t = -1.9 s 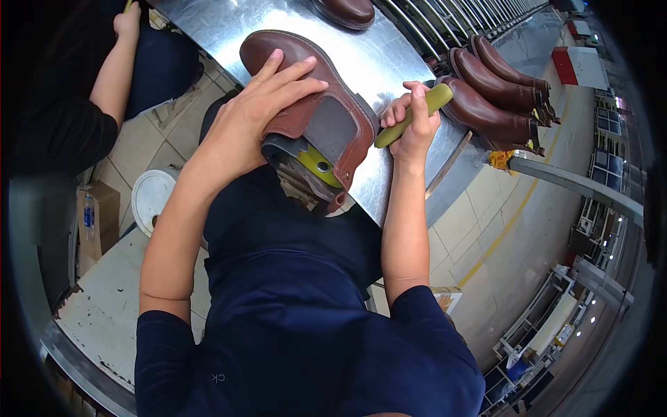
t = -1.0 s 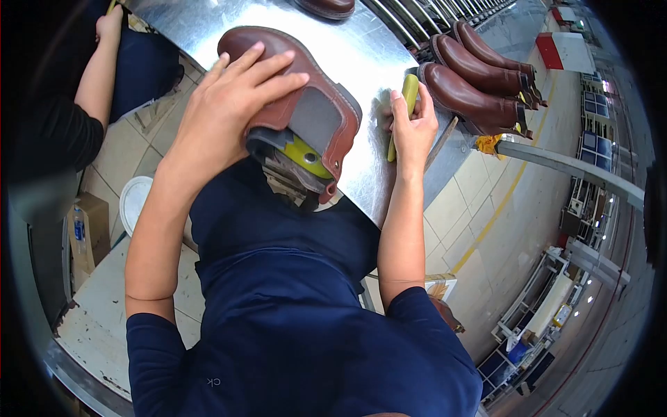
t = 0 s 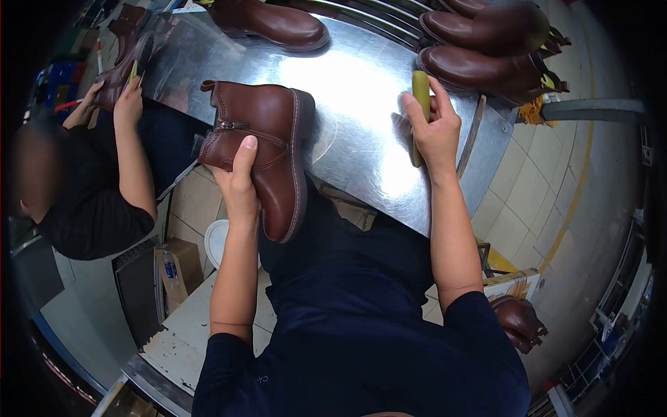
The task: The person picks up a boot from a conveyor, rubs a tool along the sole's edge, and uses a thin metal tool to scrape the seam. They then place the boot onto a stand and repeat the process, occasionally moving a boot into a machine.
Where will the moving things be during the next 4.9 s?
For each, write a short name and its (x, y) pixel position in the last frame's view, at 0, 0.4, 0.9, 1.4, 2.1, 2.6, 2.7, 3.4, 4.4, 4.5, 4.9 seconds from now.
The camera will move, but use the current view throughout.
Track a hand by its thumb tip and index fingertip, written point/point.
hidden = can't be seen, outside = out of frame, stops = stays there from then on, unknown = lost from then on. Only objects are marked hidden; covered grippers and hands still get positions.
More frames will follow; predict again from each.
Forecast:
brown leather ankle boot: (263, 146) (236, 181) outside outside hidden hidden hidden hidden hidden hidden hidden
brown leather ankle boot: (267, 23) (267, 23) (267, 23) (267, 23) (267, 23) (267, 23) (271, 23) (261, 191) (292, 213) stops
olive green rubbing tool: (420, 115) (427, 104) (426, 113) (427, 117) (430, 104) (426, 119) (426, 118) (420, 110) (322, 101) (320, 101) (334, 113)
left hand: (248, 141)/(243, 125) (226, 170)/(223, 158) outside outside outside (231, 33)/(191, 46) outside/(214, 24) (249, 203)/(225, 170) (266, 205)/(258, 190) (268, 203)/(258, 187) (283, 217)/(260, 186)
right hand: (406, 98)/(421, 79) (417, 95)/(430, 77) (415, 92)/(435, 79) (418, 98)/(434, 84) (415, 97)/(421, 79) (415, 102)/(428, 83) (418, 102)/(430, 83) (409, 96)/(422, 79) (318, 75)/(308, 65) (315, 81)/(308, 72) (322, 94)/(323, 83)

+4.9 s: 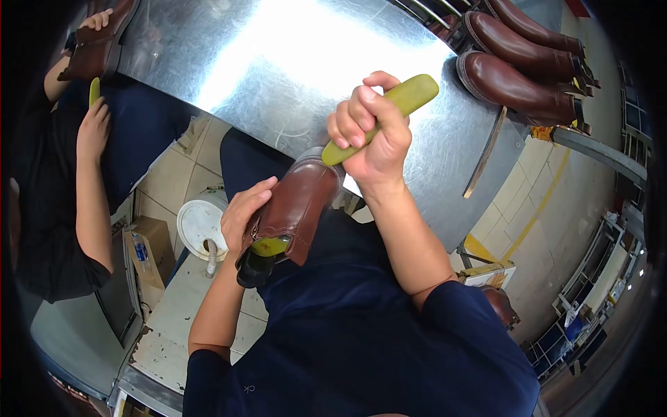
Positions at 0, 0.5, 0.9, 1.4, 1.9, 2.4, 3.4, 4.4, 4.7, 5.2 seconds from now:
brown leather ankle boot: (292, 211) (290, 210) (302, 205) (349, 179) (339, 177) (342, 178) (334, 180) (337, 178) stops
olive green rubbing tool: (380, 119) (397, 128) (408, 128) (474, 164) (442, 122) (443, 99) (482, 141) (469, 111) (464, 130) (454, 108)
left hand: (288, 223)/(264, 191) (291, 227)/(266, 187) (301, 218)/(283, 177) (323, 192)/(355, 160) (325, 195)/(350, 165) (320, 190)/(344, 165) (311, 199)/(337, 178) (315, 197)/(339, 176) (323, 200)/(346, 175) (323, 196)/(342, 170)
right hand: (367, 91)/(370, 77) (380, 100)/(374, 83) (397, 107)/(375, 93) (485, 151)/(472, 115) (425, 111)/(406, 85) (431, 79)/(428, 70) (499, 159)/(474, 102) (500, 99)/(453, 72) (459, 126)/(459, 117) (450, 105)/(467, 91)

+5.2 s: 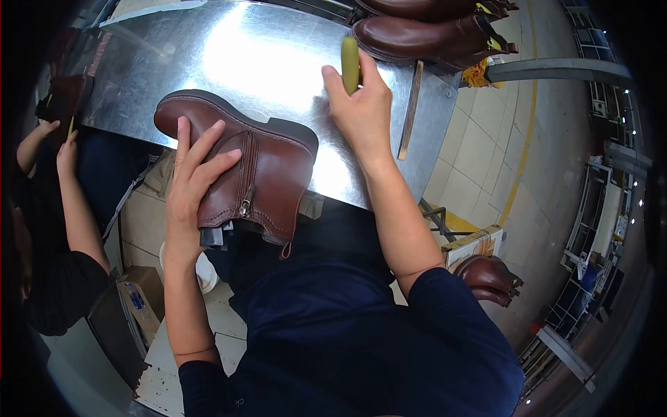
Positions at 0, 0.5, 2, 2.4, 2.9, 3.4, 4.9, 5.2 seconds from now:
brown leather ankle boot: (248, 165) (250, 163) (238, 164) stops
olive green rubbing tool: (350, 73) (338, 118) stops
thin metal scraper: (411, 109) (416, 105) (365, 185) (343, 184) (350, 205) (371, 194) (354, 187) (365, 197)
left hand: (228, 180)/(236, 152) (232, 181)/(237, 151) (240, 195)/(236, 155) (232, 190)/(233, 155) (237, 195)/(234, 159) (222, 193)/(232, 158) (237, 192)/(234, 155) (243, 198)/(235, 158)
right hand: (331, 67)/(347, 50) (408, 105)/(423, 96) (311, 167)/(310, 155) (293, 163)/(292, 149) (305, 173)/(302, 162) (325, 171)/(322, 160) (296, 165)/(290, 155) (308, 169)/(303, 159)

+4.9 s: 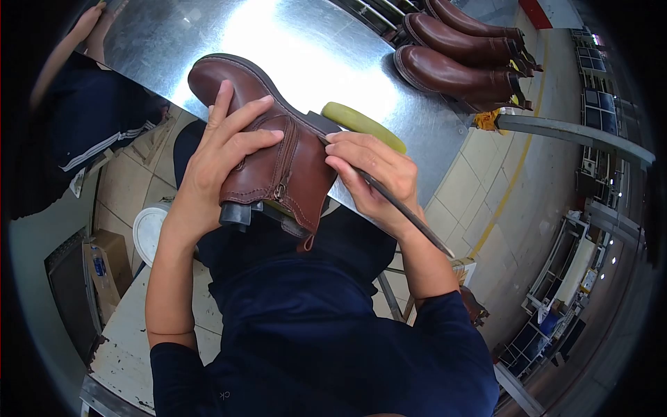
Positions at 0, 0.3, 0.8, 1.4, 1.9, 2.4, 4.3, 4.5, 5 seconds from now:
brown leather ankle boot: (276, 148) (259, 147) (266, 149) (322, 167) (303, 134) (338, 179) (454, 336) stops
thin metal scraper: (388, 196) (396, 206) (389, 213) (408, 124) stops
left hand: (264, 174)/(279, 136) (267, 182)/(278, 139) (260, 177)/(279, 138) (278, 179)/(284, 131) (266, 130)/(279, 86) (318, 183)/(295, 149) (300, 91)/(297, 61) (301, 92)/(298, 66) (301, 93)/(298, 73)
right hand: (334, 163)/(334, 152) (343, 170)/(345, 159) (350, 181)/(352, 170) (414, 140)/(427, 132) (433, 185)/(459, 181) (374, 286)/(437, 263) (449, 308)/(453, 306) (459, 241)/(468, 233) (365, 143)/(387, 115)

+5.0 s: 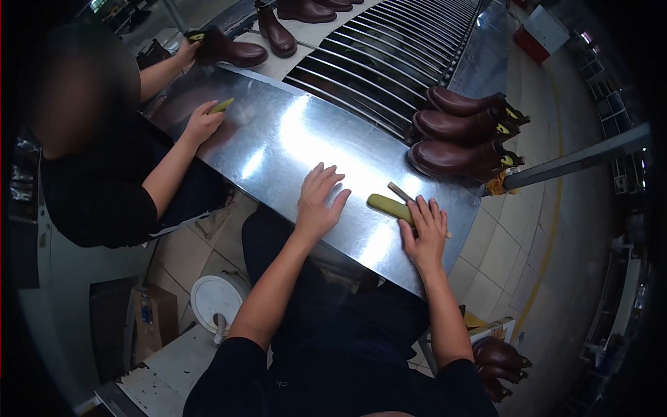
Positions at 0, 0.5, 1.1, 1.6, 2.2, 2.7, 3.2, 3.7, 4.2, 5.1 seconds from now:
brown leather ankle boot: (462, 160) (462, 160) (307, 142) (282, 238) (301, 249) (310, 251) (309, 250) (314, 254) (296, 245) outside
olive green rubbing tool: (396, 210) (412, 214) (418, 214) (405, 221) (408, 216) (424, 188) (404, 194) (368, 186) (369, 161) (355, 180)
left hand: (345, 193)/(341, 178) (458, 176)/(458, 145) (314, 149)/(306, 130) (299, 259)/(273, 224) (311, 265)/(296, 232) (300, 257)/(307, 243) (309, 257)/(299, 235) (297, 250)/(302, 239) (303, 269)/(280, 241) unknown
right hand: (394, 226)/(408, 202) (419, 228)/(431, 209) (419, 229)/(433, 214) (415, 233)/(423, 219) (420, 226)/(426, 210) (441, 196)/(441, 186) (410, 167)/(402, 163) (364, 166)/(359, 167) (360, 144)/(349, 147) (339, 166)/(336, 165)

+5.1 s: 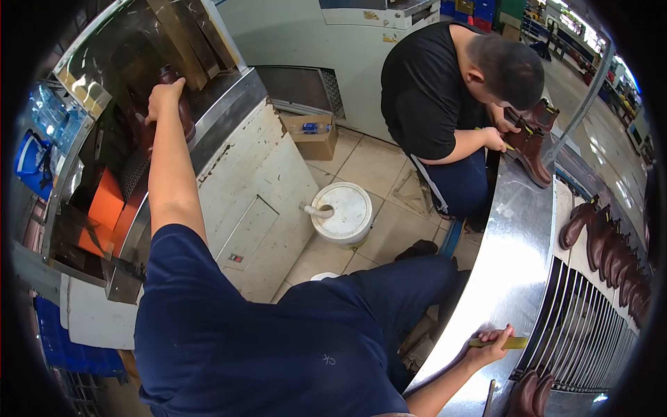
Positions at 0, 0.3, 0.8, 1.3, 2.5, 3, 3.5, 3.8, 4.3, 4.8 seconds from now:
brown leather ankle boot: (175, 106) (170, 115) (171, 120) (172, 118) hidden hidden hidden hidden hidden hidden
brown leather ankle boot: (523, 394) (523, 394) (523, 394) (523, 394) (523, 394) (527, 416) (583, 338) (471, 272) (442, 292) (436, 319)
olive green rubbing tool: (498, 342) (499, 342) (499, 342) (499, 341) hidden (512, 332) (504, 337) stops
left hand: (184, 81)/(161, 93) (185, 112)/(156, 123) (165, 96)/(166, 106) (147, 95)/(148, 107) unknown

